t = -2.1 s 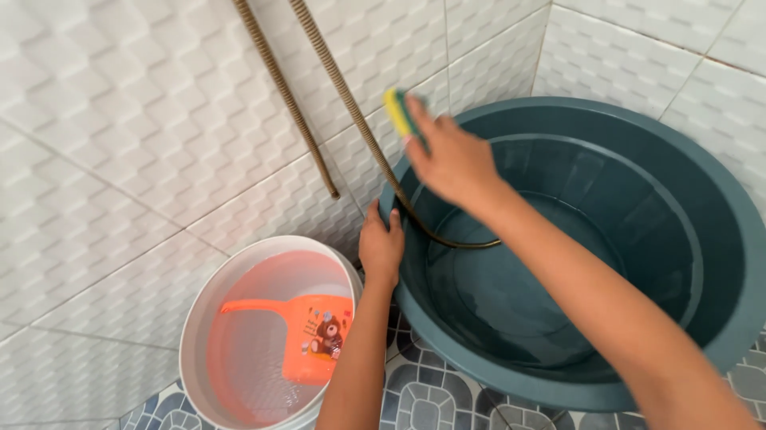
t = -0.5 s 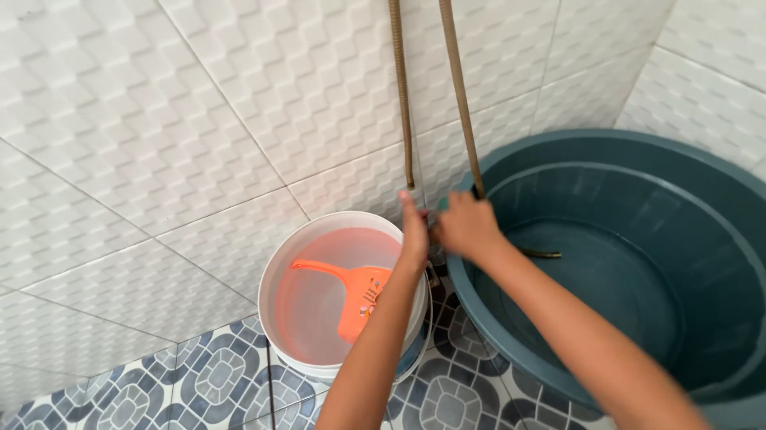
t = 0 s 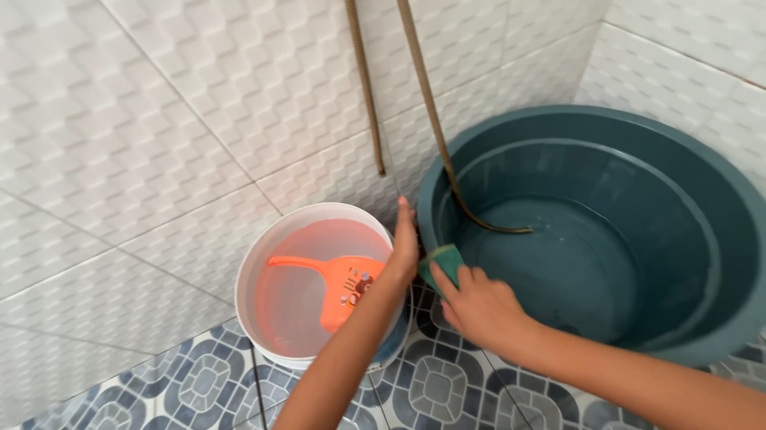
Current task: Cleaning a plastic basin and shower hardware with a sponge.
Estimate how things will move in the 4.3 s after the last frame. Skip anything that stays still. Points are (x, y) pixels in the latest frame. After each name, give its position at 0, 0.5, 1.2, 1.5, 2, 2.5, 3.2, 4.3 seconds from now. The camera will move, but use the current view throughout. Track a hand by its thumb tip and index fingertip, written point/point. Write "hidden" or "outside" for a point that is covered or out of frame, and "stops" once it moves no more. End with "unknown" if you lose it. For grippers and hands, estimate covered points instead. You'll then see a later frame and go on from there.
yellow and green sponge: (442, 265) (443, 184) (448, 253) (434, 195) (482, 302) (747, 292) (722, 329) (740, 296)
left hand: (401, 200)/(436, 202) (393, 202)/(448, 210) (396, 202)/(437, 212) (394, 206)/(416, 210) (446, 216)/(428, 205) (625, 362)/(598, 331) (656, 376)/(658, 348) (656, 373)/(668, 352)
right hand: (447, 307)/(434, 264) (446, 199)/(446, 171) (447, 285)/(433, 256) (433, 209)/(430, 200) (492, 342)/(472, 301) (742, 327)/(720, 283) (710, 345)/(755, 313) (721, 315)/(752, 280)

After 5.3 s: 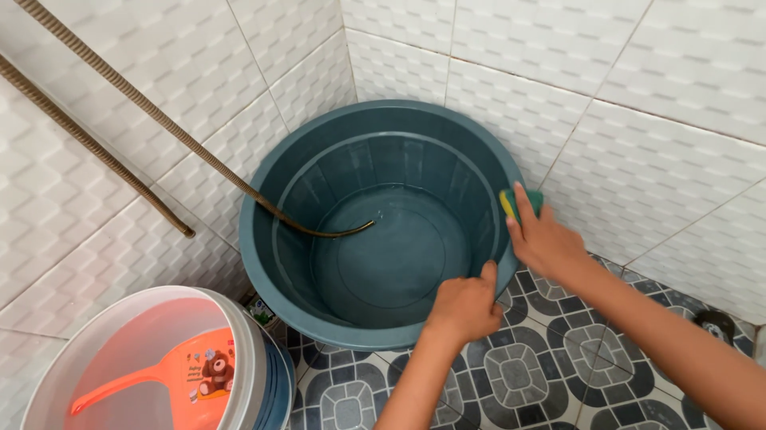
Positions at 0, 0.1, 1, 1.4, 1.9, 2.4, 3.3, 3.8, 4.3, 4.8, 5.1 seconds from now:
yellow and green sponge: (518, 203) (512, 180) (519, 182) (487, 138) (521, 230) (486, 139) (482, 164) (495, 250) (482, 148) (513, 180) (487, 129)
left hand: (490, 305)/(485, 279) (489, 308)/(486, 266) (500, 318)/(485, 267) (491, 315)/(486, 268) (490, 319)/(491, 267) (490, 311)/(492, 265) (491, 310)/(492, 263) (493, 307)/(490, 271) stops
right hand: (511, 223)/(521, 186) (501, 195)/(509, 162) (513, 198)/(524, 169) (481, 150)/(491, 125) (512, 251)/(521, 211) (481, 153)/(482, 125) (491, 175)/(476, 153) (503, 249)/(509, 245) (484, 167)/(475, 128) (503, 192)/(522, 158) (476, 142)/(489, 111)

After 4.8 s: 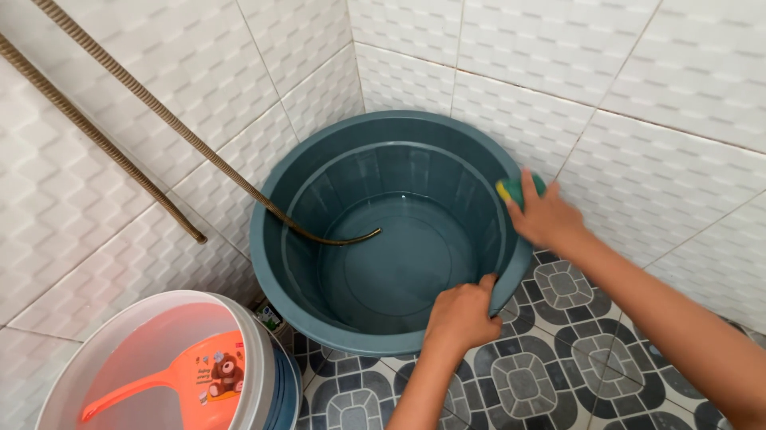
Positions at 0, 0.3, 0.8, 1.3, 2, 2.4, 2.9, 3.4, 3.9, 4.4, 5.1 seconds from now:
yellow and green sponge: (518, 189) (492, 137) (516, 159) (499, 152) (495, 167) (501, 173) (515, 230) (492, 163) (515, 241) (482, 154) (508, 184)
right hand: (508, 201)/(528, 166) (480, 150)/(494, 118) (517, 213)/(528, 179) (507, 168)/(498, 128) (504, 179)/(483, 142) (511, 181)/(486, 149) (525, 241)/(509, 194) (502, 174)/(480, 137) (528, 260)/(507, 212) (496, 171)/(474, 135) (520, 205)/(503, 161)

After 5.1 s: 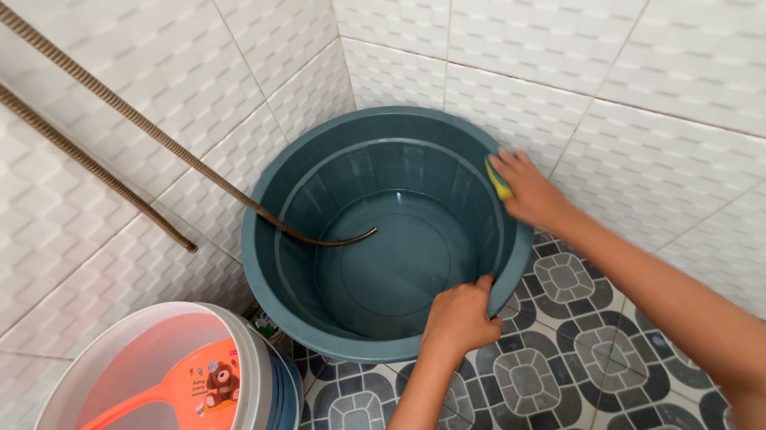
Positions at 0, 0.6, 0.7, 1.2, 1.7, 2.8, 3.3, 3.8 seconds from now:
yellow and green sponge: (498, 179) (501, 189) (512, 223) (478, 154) (498, 191) (490, 162) (515, 233) (469, 137)
right hand: (510, 200)/(491, 156) (516, 208)/(494, 163) (519, 240)/(508, 196) (486, 171)/(475, 130) (509, 210)/(492, 167) (508, 184)/(489, 142) (534, 254)/(515, 207) (480, 153)/(468, 120)

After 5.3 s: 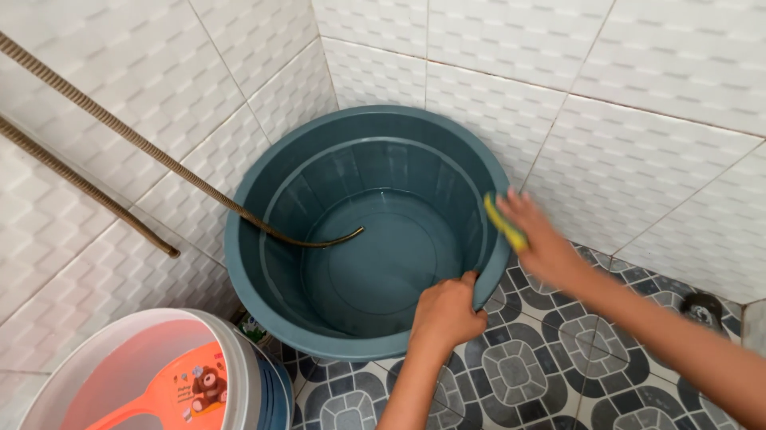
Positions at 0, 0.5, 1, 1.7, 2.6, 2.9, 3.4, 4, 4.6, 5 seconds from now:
yellow and green sponge: (505, 223) (472, 152) (480, 172) (465, 143) (498, 240) (456, 142) (458, 146) (340, 119) (306, 128) (300, 128)
left hand: (477, 314)/(473, 280) (476, 309)/(471, 276) (473, 307)/(469, 278) (478, 310)/(473, 276) (478, 310)/(472, 278) (480, 307)/(470, 275) (270, 243)/(244, 218) (240, 228)/(233, 229) stops
right hand: (527, 247)/(499, 200) (486, 169)/(467, 133) (496, 189)/(477, 154) (476, 157)/(462, 124) (521, 267)/(497, 216) (464, 158)/(453, 121) (469, 164)/(460, 127) (345, 129)/(338, 95) (333, 137)/(308, 121) (321, 150)/(293, 125)

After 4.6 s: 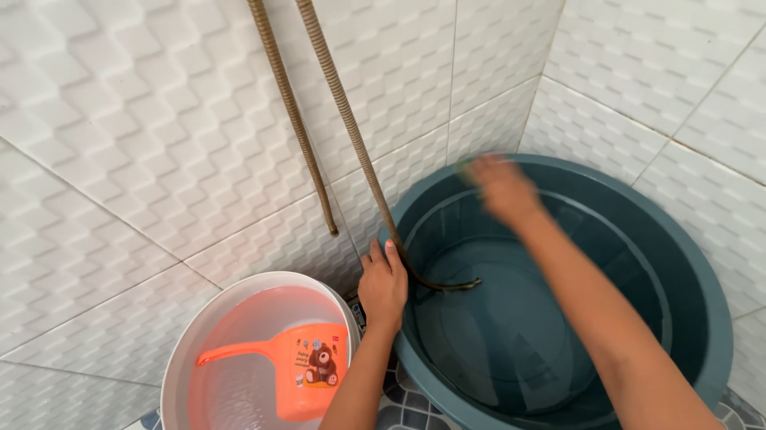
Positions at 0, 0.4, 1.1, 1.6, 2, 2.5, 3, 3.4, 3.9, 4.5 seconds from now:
yellow and green sponge: (470, 171) (467, 170) (517, 176) (484, 205) (598, 270) (612, 274) (607, 272) stops
long bronze shower hose: (364, 158) (364, 158) (364, 158) (364, 158) (364, 158) (358, 184) (348, 221) stops
left hand: (388, 245)/(375, 241) (391, 248)/(376, 245) (391, 250)/(374, 246) (390, 248)/(372, 245) (403, 257)/(369, 236) (420, 299)/(417, 277) (470, 276)/(446, 274) (472, 278)/(449, 272) (471, 278)/(447, 274) (473, 270)/(444, 276)
right hand: (494, 189)/(476, 165) (477, 197)/(462, 165) (505, 211)/(513, 171) (498, 228)/(491, 195) (618, 294)/(601, 255) (624, 297)/(618, 270) (621, 290)/(617, 265) stops

